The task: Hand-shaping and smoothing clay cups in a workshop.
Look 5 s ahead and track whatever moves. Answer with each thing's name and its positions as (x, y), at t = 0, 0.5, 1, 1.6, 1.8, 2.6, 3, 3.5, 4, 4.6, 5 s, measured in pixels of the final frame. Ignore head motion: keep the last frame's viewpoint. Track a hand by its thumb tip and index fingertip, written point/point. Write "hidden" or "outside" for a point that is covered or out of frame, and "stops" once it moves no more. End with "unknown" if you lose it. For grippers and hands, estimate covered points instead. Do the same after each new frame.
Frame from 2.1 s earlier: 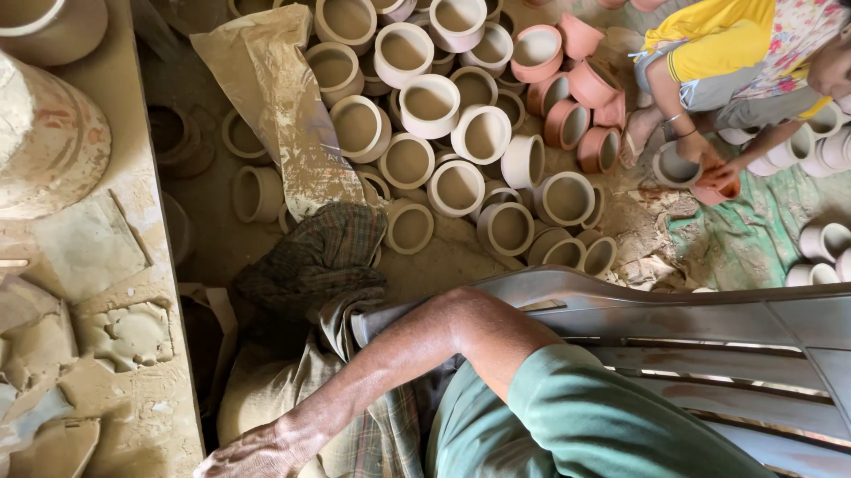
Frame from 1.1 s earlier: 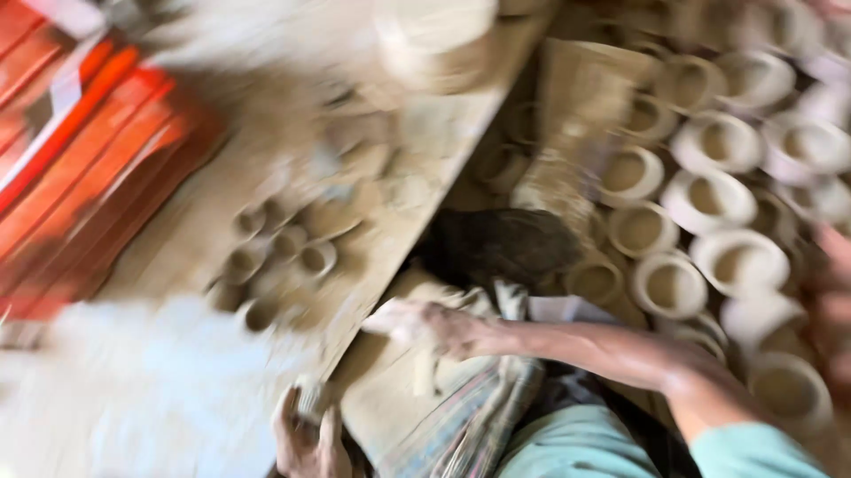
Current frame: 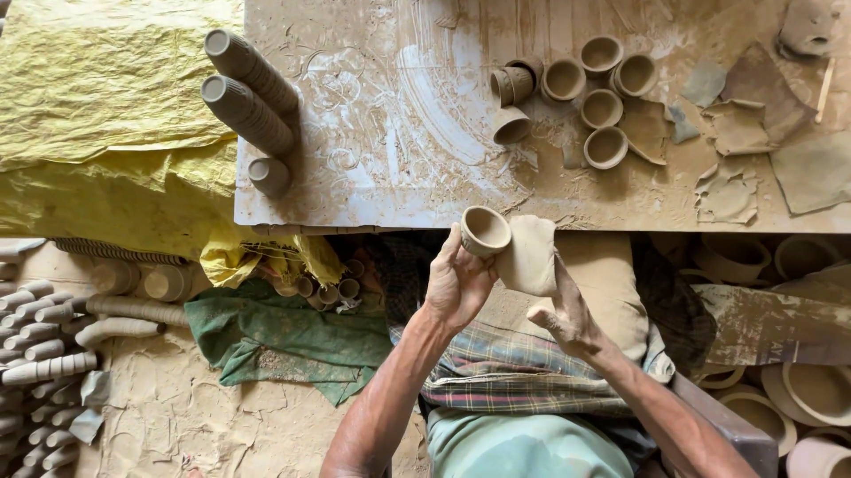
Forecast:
small clay cup: (485, 231) (499, 241) (491, 253) (489, 251) (482, 250) (493, 249) (495, 244) (475, 235) (481, 243) (479, 238) (495, 252)
large clay-coated sanding pad: (528, 255) (564, 245) (535, 289) (526, 284) (535, 277) (549, 255) (553, 248) (565, 235) (547, 242) (547, 248) (566, 258)
left hand: (452, 225)/(492, 217) (470, 225)/(505, 227) (471, 236)/(502, 233) (472, 227)/(499, 235) (462, 226)/(491, 235) (478, 225)/(498, 239) (477, 221)/(494, 225) (438, 217)/(492, 221) (447, 222)/(490, 223) (444, 223)/(478, 223) (466, 234)/(493, 238)
right hand: (538, 313)/(535, 244) (563, 267)/(557, 234) (529, 296)/(512, 269) (518, 291)/(495, 261) (531, 282)/(511, 251) (518, 242)/(507, 224) (547, 241)/(534, 221) (562, 263)/(550, 225) (536, 268)/(522, 232) (572, 291)/(541, 256) (553, 265)/(534, 251)

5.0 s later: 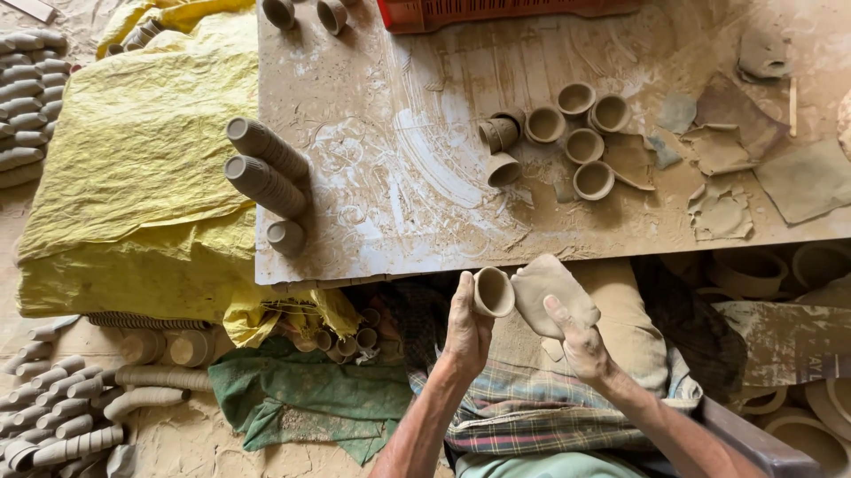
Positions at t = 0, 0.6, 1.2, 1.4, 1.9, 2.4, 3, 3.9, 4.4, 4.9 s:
small clay cup: (492, 292) (488, 294) (494, 289) (494, 290) (479, 286) (482, 286) (484, 284) (485, 282) (491, 282) (514, 288)
large clay-coated sanding pad: (552, 295) (549, 297) (534, 323) (526, 333) (639, 225) (637, 226) (642, 218) stops
small grey-green sandpaper piece: (553, 348) (553, 348) (553, 348) (553, 348) (553, 348) (553, 348) (553, 348) (604, 333) (577, 296) (551, 289)
left hand: (461, 277)/(489, 278) (457, 276)/(490, 275) (467, 268)/(504, 275) (470, 270)/(503, 271) (458, 263)/(494, 272) (458, 263)/(493, 272) (459, 260)/(494, 268) (462, 261)/(496, 270) (466, 262)/(498, 266) (493, 280)/(522, 271)
right hand: (547, 301)/(529, 288) (564, 314)/(550, 302) (526, 319)/(507, 300) (530, 323)/(502, 307) (644, 226)/(645, 209) (651, 218)/(652, 218) (561, 337)/(585, 324) (614, 357)/(619, 345) (607, 301)/(591, 296) (567, 305)/(563, 286)

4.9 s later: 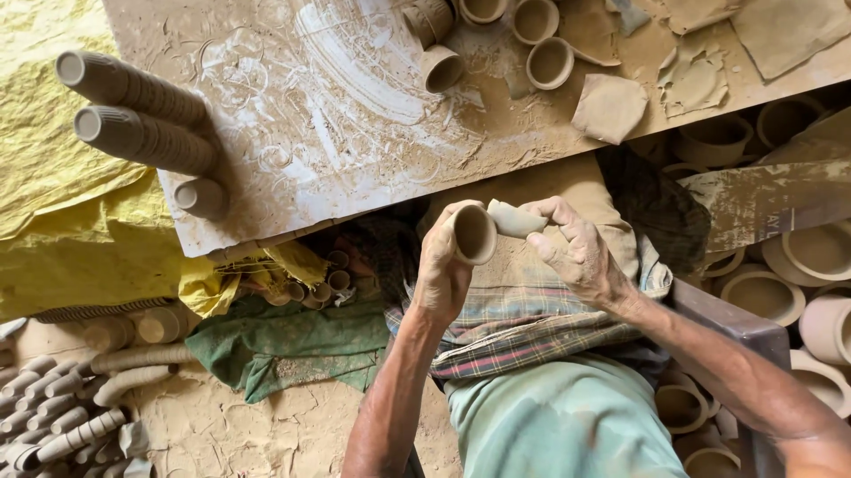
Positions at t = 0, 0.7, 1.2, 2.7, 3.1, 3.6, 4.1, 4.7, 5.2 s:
small clay cup: (471, 234) (479, 244) (471, 240) (445, 248) (449, 255) (474, 236) (485, 237) (491, 233) (500, 226)
small grey-green sandpaper piece: (516, 219) (510, 223) hidden hidden hidden hidden (495, 241) (500, 240) (502, 243)
left hand: (444, 232)/(478, 210) (479, 246)/(490, 218) (439, 214)/(484, 224) (430, 215)/(454, 223) (431, 221)/(454, 228) (451, 198)/(481, 213) (466, 200)/(492, 214) (471, 199)/(494, 211) (488, 208)/(499, 203)
right hand: (534, 238)/(527, 217) (515, 228)/(504, 217) (506, 254)/(480, 243) (463, 272)/(459, 275) (474, 267)/(469, 275) (520, 244)/(509, 227) (510, 253)/(488, 240) (510, 257)/(494, 246) (505, 255)/(504, 252)

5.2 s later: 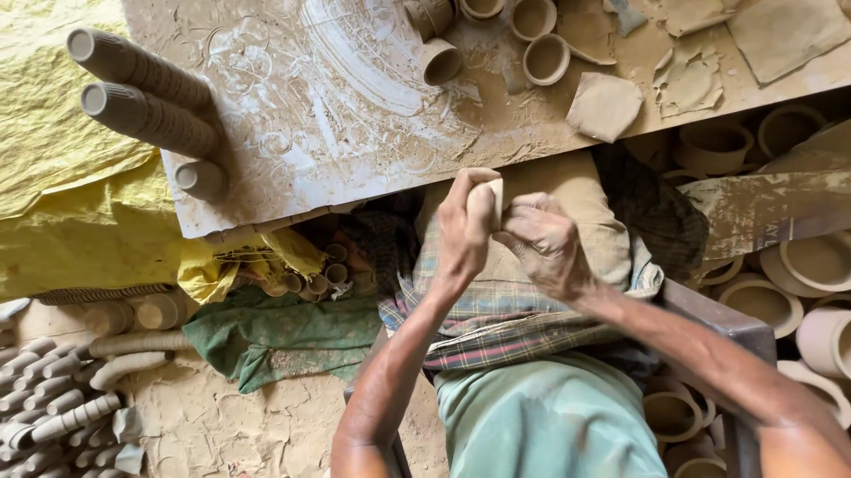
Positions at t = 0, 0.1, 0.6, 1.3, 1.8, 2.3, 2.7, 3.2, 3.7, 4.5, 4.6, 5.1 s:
small clay cup: (489, 206) (486, 209) (485, 218) (487, 209) (488, 218) (496, 222) (498, 223) (489, 223) (492, 212) (495, 217) (495, 220) (500, 224)
small grey-green sandpaper piece: (492, 223) (492, 224) (494, 227) (496, 226) (497, 226) (510, 234) (522, 242) (499, 244) (504, 242) (513, 240) (509, 240) (527, 232)
left hand: (478, 187)/(490, 183) (476, 180)/(494, 190) (470, 180)/(493, 193) (473, 181)/(493, 195) (468, 181)/(493, 196) (490, 206)/(498, 192) (480, 189)/(499, 191) (472, 185)/(496, 196) (478, 183)/(495, 197) (485, 204)/(490, 198) (490, 213)/(494, 199) (501, 206)/(501, 196)
right hand: (493, 235)/(493, 233) (491, 241)/(489, 233) (497, 256)/(490, 248) (497, 248)/(489, 236) (503, 247)/(491, 239) (504, 244)/(496, 239) (509, 249)/(493, 263) (509, 251)/(494, 265) (500, 252)/(493, 237) (516, 227)/(494, 242) (513, 231)/(494, 244) (504, 257)/(493, 265)

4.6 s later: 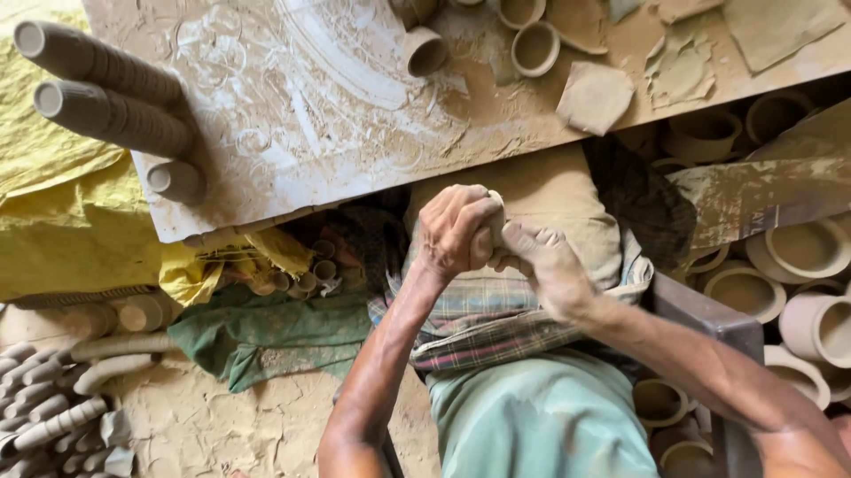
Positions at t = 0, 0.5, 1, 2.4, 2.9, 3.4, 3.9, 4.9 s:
small clay cup: (492, 218) (497, 222) (491, 206) (485, 214) (493, 209) (479, 226) (479, 227) (490, 239)
small grey-green sandpaper piece: (507, 238) (525, 228) (497, 235) hidden hidden hidden hidden hidden
left hand: (487, 210)/(490, 196) (498, 203)/(498, 192) (486, 179)/(489, 193) (461, 172)/(502, 202) (491, 191)/(501, 188) (460, 191)/(497, 202) (470, 223)/(497, 204) (482, 219)/(497, 212)
right hand: (510, 228)/(491, 241) (501, 255)/(490, 263) (500, 240)/(493, 255) (527, 232)/(497, 221) (502, 245)/(499, 239) (546, 243)/(543, 220) (547, 237)/(533, 225) (497, 266)/(484, 257)

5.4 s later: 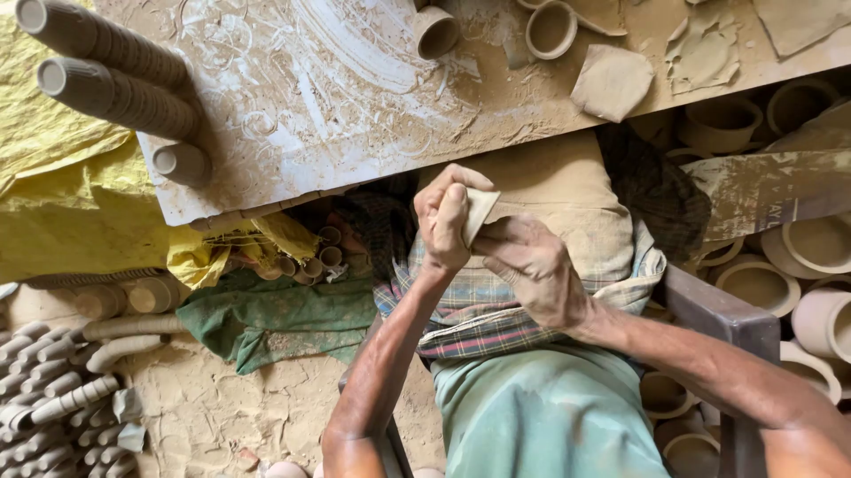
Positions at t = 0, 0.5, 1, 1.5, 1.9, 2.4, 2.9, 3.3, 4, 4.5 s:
small clay cup: (479, 215) (485, 220) (481, 206) (486, 206) (492, 214) (497, 203) (502, 203) (501, 212) (499, 195) (518, 203)
small grey-green sandpaper piece: hidden hidden hidden (497, 234) (503, 238) (511, 216) (519, 230) (512, 233) (514, 207) (528, 215)
left hand: (461, 182)/(485, 183) (464, 195)/(493, 191) (463, 173)/(491, 182) (468, 179)/(493, 183) (470, 176)/(494, 180) (477, 167)/(505, 180) (487, 172)/(510, 177) (481, 172)/(504, 181) (480, 158)/(506, 180) (527, 185)/(515, 175)
right hand: (489, 255)/(476, 245) (512, 233)/(496, 226) (506, 234)/(486, 230) (497, 252)/(483, 246) (512, 242)/(497, 245) (520, 234)/(501, 222) (517, 248)/(505, 254) (537, 247)/(514, 241) (520, 228)/(510, 223) (545, 191)/(520, 190)

